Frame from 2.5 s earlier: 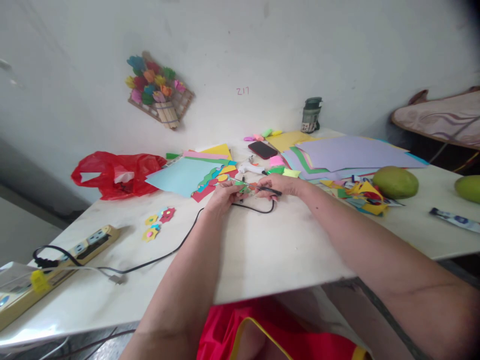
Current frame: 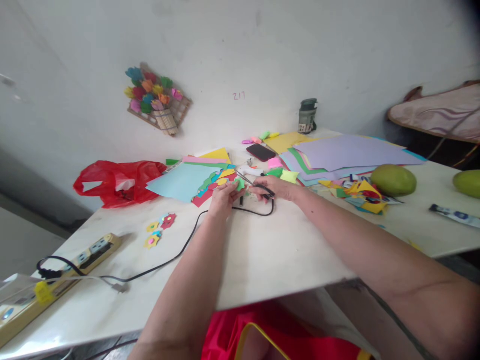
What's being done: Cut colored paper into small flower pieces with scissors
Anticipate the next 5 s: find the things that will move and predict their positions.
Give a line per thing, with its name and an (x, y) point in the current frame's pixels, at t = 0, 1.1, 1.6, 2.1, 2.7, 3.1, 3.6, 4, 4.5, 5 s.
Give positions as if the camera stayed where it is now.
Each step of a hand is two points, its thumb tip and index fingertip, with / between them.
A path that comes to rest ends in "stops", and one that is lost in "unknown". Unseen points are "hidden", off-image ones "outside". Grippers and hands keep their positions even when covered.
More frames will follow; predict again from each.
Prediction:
black-handled scissors: (255, 185) (252, 185) (252, 185) (252, 185) (252, 184) (252, 184) (251, 183) (256, 170) stops
right hand: (246, 193)/(257, 195) (243, 194)/(253, 193) (244, 194)/(253, 193) (244, 195)/(252, 193) (244, 192)/(250, 193) (244, 192)/(251, 193) (244, 193)/(250, 189) (247, 186)/(253, 176) stops

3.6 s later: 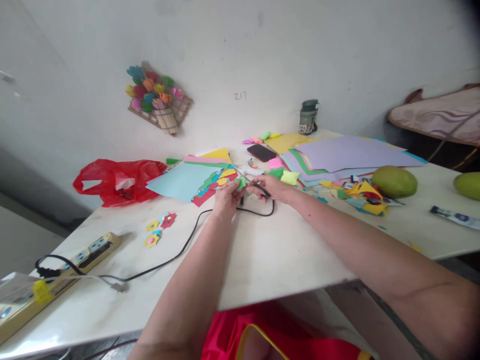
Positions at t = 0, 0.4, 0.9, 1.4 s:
black-handled scissors: (252, 183) (257, 170) stops
right hand: (244, 193)/(250, 189) (248, 186)/(253, 176) stops

